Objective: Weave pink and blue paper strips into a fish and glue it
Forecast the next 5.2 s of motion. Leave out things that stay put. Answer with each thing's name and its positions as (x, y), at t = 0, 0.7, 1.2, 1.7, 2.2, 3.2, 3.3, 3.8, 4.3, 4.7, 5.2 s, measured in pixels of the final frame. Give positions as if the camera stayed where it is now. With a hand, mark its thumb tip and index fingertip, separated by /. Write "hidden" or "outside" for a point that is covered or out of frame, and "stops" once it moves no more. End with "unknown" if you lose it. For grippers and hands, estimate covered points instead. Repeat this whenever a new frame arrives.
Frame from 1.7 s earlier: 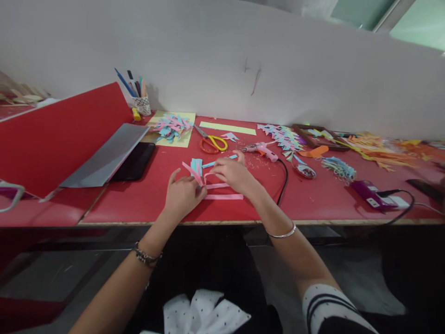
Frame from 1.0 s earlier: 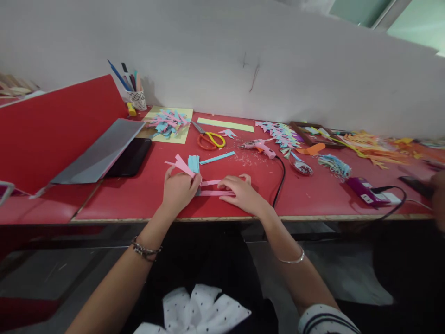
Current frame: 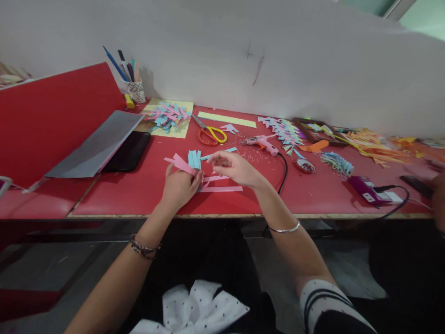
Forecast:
light blue paper strip: (218, 153) (218, 153) (213, 158) (214, 162) (214, 142) (223, 184) (219, 167) (219, 181) (212, 190) (213, 191) (212, 188)
left hand: (201, 172)/(200, 178) (203, 174)/(203, 183) (200, 175)/(201, 184) (201, 176)/(201, 184) (201, 175)/(205, 183) (203, 175)/(207, 186) (203, 174)/(208, 186) (203, 176)/(207, 185) (204, 178)/(210, 184) (205, 179)/(207, 185) (205, 179)/(206, 186)
right hand: (214, 169)/(208, 165) (200, 165)/(190, 161) (215, 163)/(207, 157) (216, 164)/(212, 161) (222, 142)/(216, 130) (233, 174)/(226, 176) (236, 154)/(229, 155) (227, 190)/(220, 191) (220, 206)/(212, 208) (210, 206)/(206, 185) (208, 208)/(205, 211)

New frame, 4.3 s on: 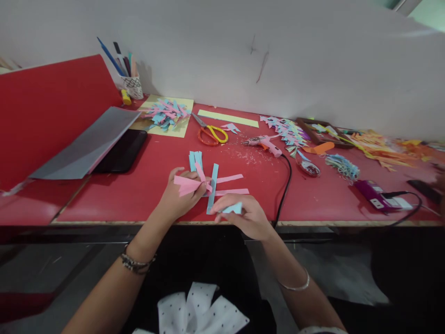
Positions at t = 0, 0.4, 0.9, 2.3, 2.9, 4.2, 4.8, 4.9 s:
light blue paper strip: (211, 197) (212, 197) (211, 192) (210, 210) (211, 210) (211, 211) (210, 187) (210, 184)
woven pink and blue paper strips: (202, 180) (204, 180) (203, 181) (208, 186) (211, 187) (206, 188) (203, 184) (203, 184)
left hand: (203, 181)/(209, 187) (204, 182)/(206, 188) (204, 183)/(205, 189) (204, 189)/(209, 183) (208, 189)/(210, 179) (199, 179)/(204, 190) stops
right hand: (221, 215)/(211, 216) (209, 212)/(205, 190) (206, 214)/(204, 217) (216, 206)/(208, 206) (229, 190)/(225, 179) (220, 227)/(201, 201) (211, 180)/(210, 184) (210, 178)/(213, 184)

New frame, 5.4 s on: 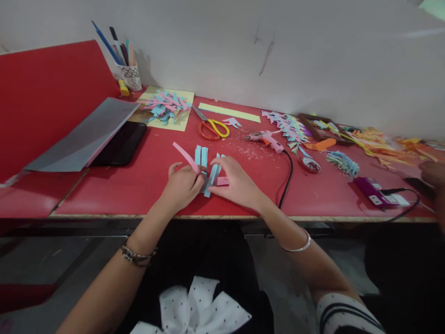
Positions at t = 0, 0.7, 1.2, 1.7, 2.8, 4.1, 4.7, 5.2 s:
light blue paper strip: (212, 177) (210, 166) (211, 167) (210, 167) (214, 169) stops
left hand: (201, 174)/(208, 178) (202, 174)/(209, 177) (199, 192)/(201, 180) (204, 191)/(203, 186) (209, 181)/(202, 180) (206, 188)/(212, 173) (211, 190)/(212, 182) (211, 190)/(211, 181)
right hand: (209, 186)/(208, 167) (207, 194)/(205, 184) (210, 194)/(208, 187) (211, 193)/(207, 185) (217, 179)/(207, 175) (218, 178)/(217, 173) (237, 181)/(235, 169) (243, 180)/(244, 170)

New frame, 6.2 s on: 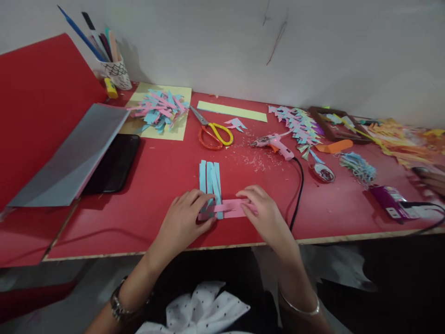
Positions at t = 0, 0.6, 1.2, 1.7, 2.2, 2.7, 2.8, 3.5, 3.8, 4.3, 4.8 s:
light blue paper strip: (218, 186) (218, 186) (218, 186) (218, 186) (218, 186) (215, 184) (216, 184) (222, 185) (225, 189) (227, 197) (257, 199)
woven pink and blue paper strips: (216, 205) (214, 205) (213, 203) (211, 197) (207, 199) (206, 200) (205, 200) (210, 201) (211, 201) (212, 201) (215, 199)
left hand: (210, 215)/(214, 200) (211, 216)/(214, 200) (207, 215)/(211, 201) (207, 210)/(211, 191) (185, 185)/(186, 171) (183, 178)/(187, 168) (182, 177)/(187, 169) (203, 206)/(208, 201) (205, 205)/(210, 202) (203, 205)/(213, 200) (197, 209)/(215, 203)
right hand: (244, 203)/(235, 199) (240, 201)/(231, 200) (231, 196)/(223, 192) (220, 190)/(212, 179) (224, 192)/(222, 177) (213, 206)/(214, 183) (216, 203)/(216, 183) (223, 202)/(225, 182) (226, 202)/(226, 185) (228, 204)/(224, 205) (246, 204)/(242, 205)

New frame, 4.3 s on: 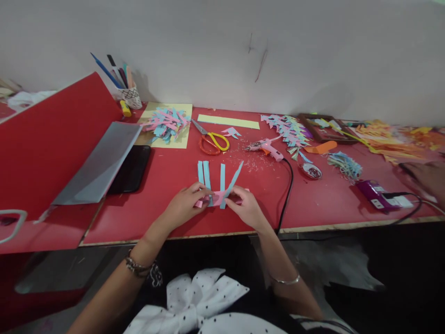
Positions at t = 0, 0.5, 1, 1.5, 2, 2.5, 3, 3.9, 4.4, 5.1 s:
light blue paper strip: (225, 192) (249, 192) (295, 177) (264, 114) (227, 166) (231, 162) stops
left hand: (205, 201)/(213, 196) (199, 204)/(215, 199) (200, 204)/(215, 202) (205, 203)/(213, 194) (205, 203)/(213, 196) (204, 202)/(212, 190) (205, 202)/(211, 186) stops
right hand: (226, 199)/(222, 199) (241, 197)/(237, 199) (296, 175)/(295, 176) (267, 114)/(267, 117) (230, 171)/(225, 174) (244, 190)/(238, 191) (237, 205)/(238, 195) (242, 195)/(244, 182) (241, 201)/(247, 192) (227, 208)/(225, 201)

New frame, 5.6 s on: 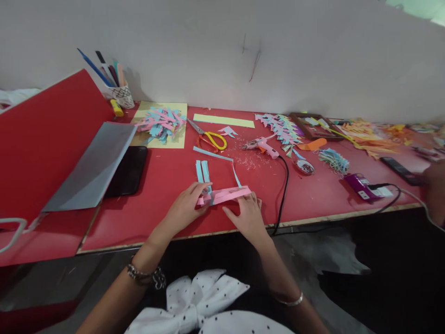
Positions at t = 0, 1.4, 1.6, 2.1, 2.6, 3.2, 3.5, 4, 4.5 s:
right hand: (226, 205)/(229, 197) (227, 201)/(229, 184) (221, 203)/(218, 200) (217, 205)/(215, 205) (218, 204)/(215, 205) (218, 204)/(215, 206) (216, 205)/(214, 206) (214, 205)/(212, 205) (217, 206)/(214, 208)

